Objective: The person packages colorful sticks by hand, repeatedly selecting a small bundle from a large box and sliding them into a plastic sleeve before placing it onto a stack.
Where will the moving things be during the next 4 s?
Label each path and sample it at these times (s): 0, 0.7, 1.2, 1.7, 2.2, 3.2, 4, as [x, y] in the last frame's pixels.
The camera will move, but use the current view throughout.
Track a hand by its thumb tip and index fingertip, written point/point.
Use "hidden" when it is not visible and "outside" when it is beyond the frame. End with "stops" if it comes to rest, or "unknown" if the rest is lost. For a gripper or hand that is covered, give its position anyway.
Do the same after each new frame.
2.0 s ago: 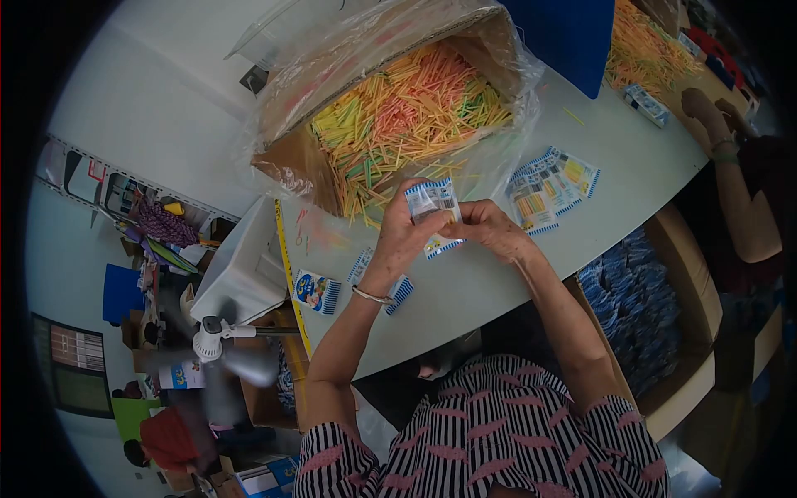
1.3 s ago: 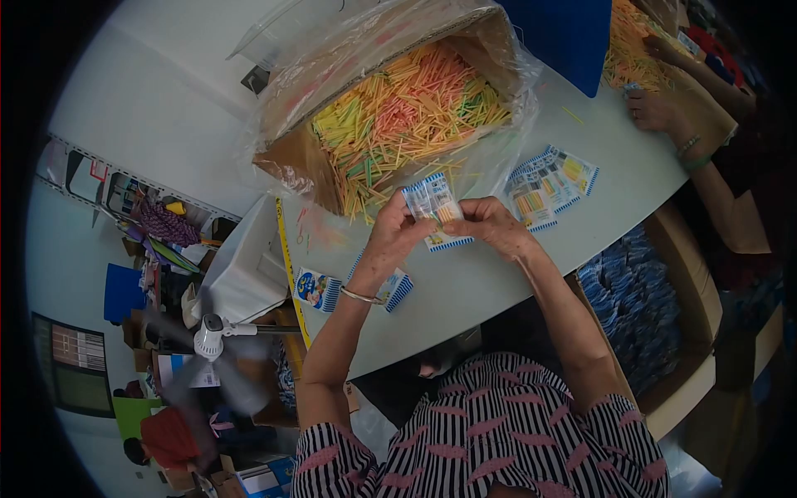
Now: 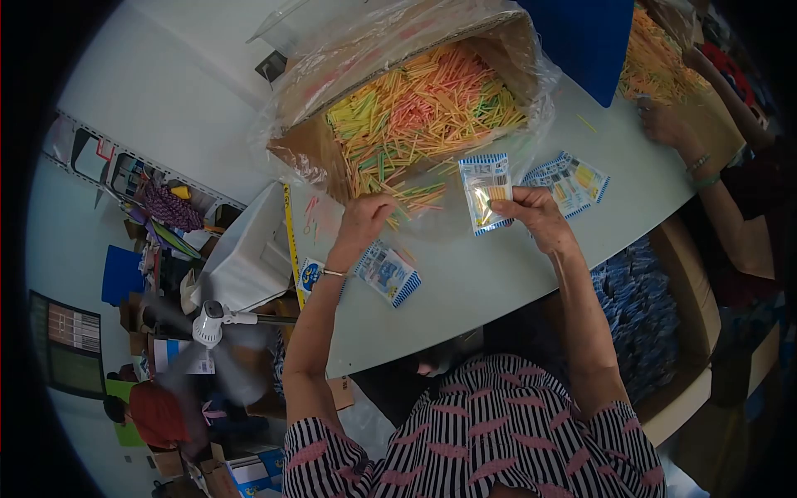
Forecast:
blue and white plastic sleeve: [487, 193] [470, 210] [458, 231] [503, 217] [521, 212] stops
blue and white plastic sleeve: hidden hidden hidden hidden [390, 271] [405, 259] [434, 242]
single orange stick: hidden [398, 181] [436, 196] hidden hidden hidden hidden
left hand: [390, 210]/[390, 200] [397, 190]/[399, 178] [425, 193]/[427, 179] [422, 205]/[426, 198] [386, 269]/[366, 238] [391, 259]/[390, 250] [435, 199]/[418, 180]
right hand: [493, 203]/[487, 199] [480, 219]/[476, 221] [468, 238]/[464, 239] [510, 233]/[512, 229] [443, 261]/[450, 229] [424, 267]/[423, 258] [457, 249]/[455, 245]

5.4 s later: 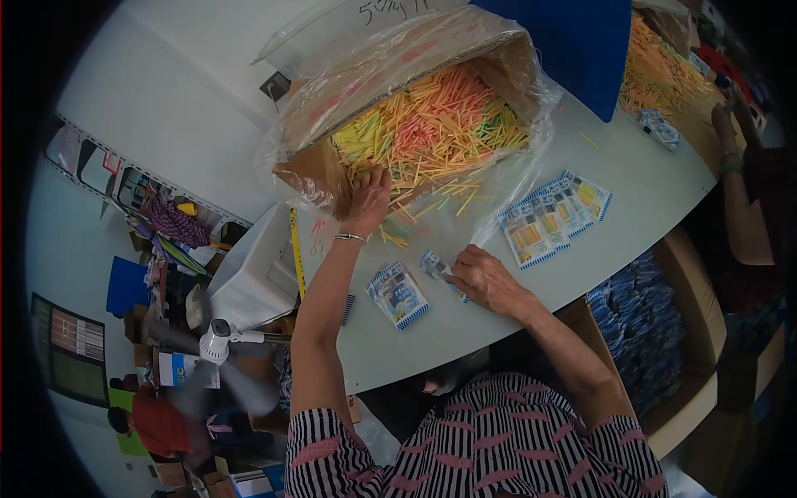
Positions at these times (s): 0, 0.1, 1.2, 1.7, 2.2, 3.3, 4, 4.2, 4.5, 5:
blue and white plastic sleeve: [445, 275] [444, 275] [451, 181] [442, 175] [431, 180] [422, 218] [425, 222] [425, 219] [428, 214] [427, 212]
bundle of colorful sticks: hidden [372, 178] [393, 158] [406, 172] [386, 175] [380, 183] [386, 186] [404, 198] [425, 217] [430, 219]
left hand: [384, 186]/[384, 174] [383, 189]/[382, 177] [396, 157]/[399, 149] [425, 177]/[415, 160] [376, 161]/[383, 159] [386, 174]/[397, 173] [390, 183]/[408, 180] [397, 186]/[413, 178] [411, 195]/[418, 181] [422, 199]/[418, 174]
right hand: [455, 281]/[462, 279] [454, 281]/[460, 280] [451, 180]/[446, 178] [443, 173]/[433, 169] [440, 180]/[436, 179] [431, 225]/[427, 224] [433, 228]/[427, 226] [433, 226]/[427, 223] [433, 217]/[426, 216] [431, 218]/[426, 215]

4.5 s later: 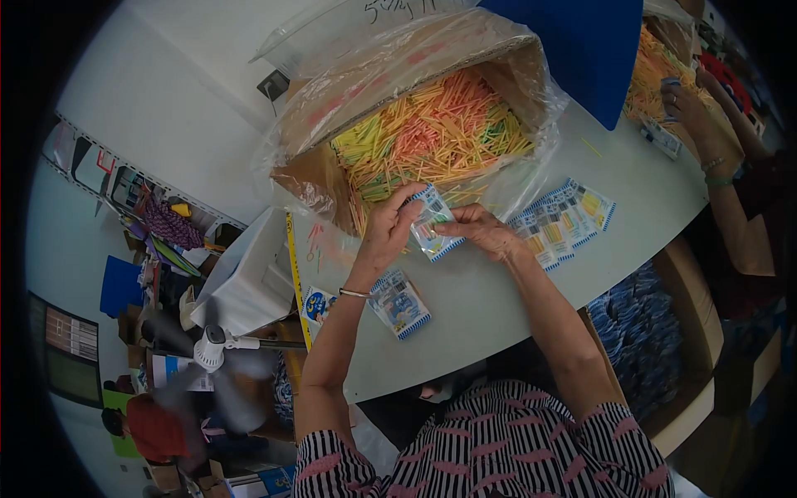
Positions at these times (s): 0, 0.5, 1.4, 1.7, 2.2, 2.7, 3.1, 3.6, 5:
blue and white plastic sleeve: [432, 223] [431, 221] [480, 233] [520, 254] stops
blue and white plastic sleeve: hidden hidden hidden hidden [393, 302] [409, 277] [421, 258] [427, 248] [426, 273]
bundle of colorful sticks: [430, 227] [434, 229] [485, 246] [524, 263] stops
left hand: [415, 203]/[422, 189] [427, 208]/[422, 182] [472, 228]/[465, 205] [482, 254]/[473, 225] [388, 247]/[380, 228] [386, 268]/[389, 260] [403, 250]/[401, 243] [382, 285]/[382, 269] [373, 224]/[360, 206]
right hand: [438, 227]/[429, 225] [435, 227]/[429, 224] [477, 225]/[477, 229] [516, 242]/[516, 221] [403, 307]/[412, 288] [412, 281]/[421, 262] [426, 263]/[423, 258] [432, 251]/[431, 247] [428, 270]/[436, 262]

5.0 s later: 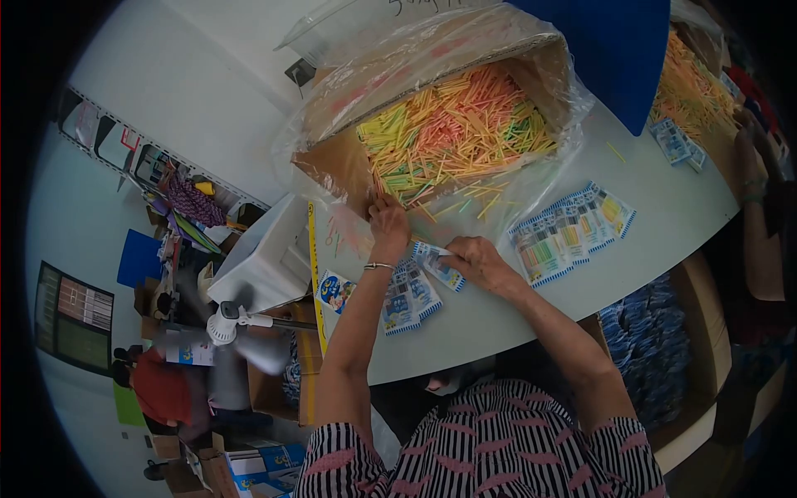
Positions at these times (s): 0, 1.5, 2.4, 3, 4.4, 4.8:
blue and white plastic sleeve: [440, 265] [463, 211] [429, 163] [472, 172] [448, 232] [450, 232]
bundle of colorful sticks: [379, 193] [381, 169] [446, 218] [437, 182] [406, 193] [396, 193]
left hand: [392, 214]/[381, 194] [381, 182]/[376, 178] [455, 209]/[460, 209] [454, 192]/[447, 173] [400, 173]/[410, 174] [388, 171]/[401, 172]
right hand: [442, 263]/[451, 255] [469, 210]/[460, 212] [433, 159]/[430, 165] [471, 172]/[462, 168] [447, 229]/[441, 227] [457, 229]/[449, 228]

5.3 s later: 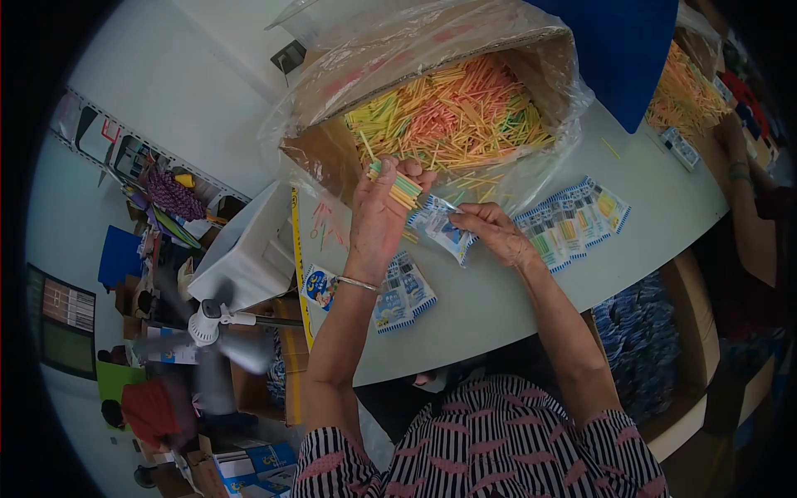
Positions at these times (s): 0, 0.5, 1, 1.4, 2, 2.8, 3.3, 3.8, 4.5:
bundle of colorful sticks: [397, 186] [401, 194] [406, 206] [408, 204] [409, 212] [443, 226] [449, 225] [448, 224] [450, 234]
left hand: [390, 162]/[401, 162] [395, 173]/[409, 174] [408, 187]/[419, 189] [412, 186]/[423, 188] [409, 197]/[427, 194] [410, 202]/[418, 183] [434, 176]/[436, 153] [448, 202]/[438, 174] [448, 214]/[438, 176]

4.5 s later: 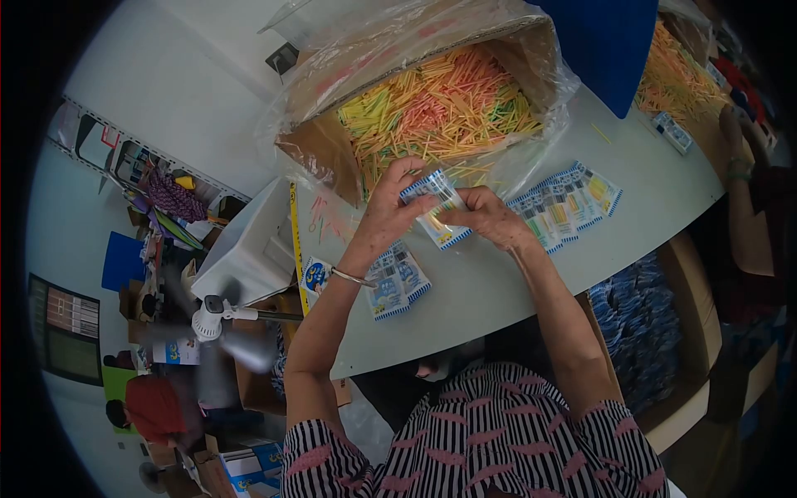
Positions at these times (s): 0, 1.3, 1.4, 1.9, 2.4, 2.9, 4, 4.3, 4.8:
blue and white plastic sleeve: [437, 209] [523, 241] stops
blue and white plastic sleeve: hidden [387, 275] [390, 272] [435, 263] [424, 252] [422, 250] [430, 254] [460, 182] [451, 185]
bundle of colorful sticks: [441, 220] [525, 246] [525, 246] [525, 246] [525, 246] [525, 246] [525, 246] [525, 246] hidden
bundle of colorful sticks: hidden hidden hidden hidden hidden hidden [362, 167] [389, 166] [418, 179]
left hand: [436, 199]/[425, 164] [364, 260]/[365, 250] [378, 265]/[380, 256] [380, 223]/[381, 214] [371, 221]/[381, 201] [366, 185]/[363, 182] [368, 167]/[366, 167] [394, 155]/[399, 152] [422, 163]/[433, 160]
right hand: [441, 217]/[433, 215] [393, 278]/[398, 264] [397, 280]/[400, 271] [447, 260]/[447, 250] [446, 250]/[438, 246] [438, 250]/[434, 244] [439, 252]/[438, 245] [461, 186]/[453, 184] [454, 189]/[448, 186]

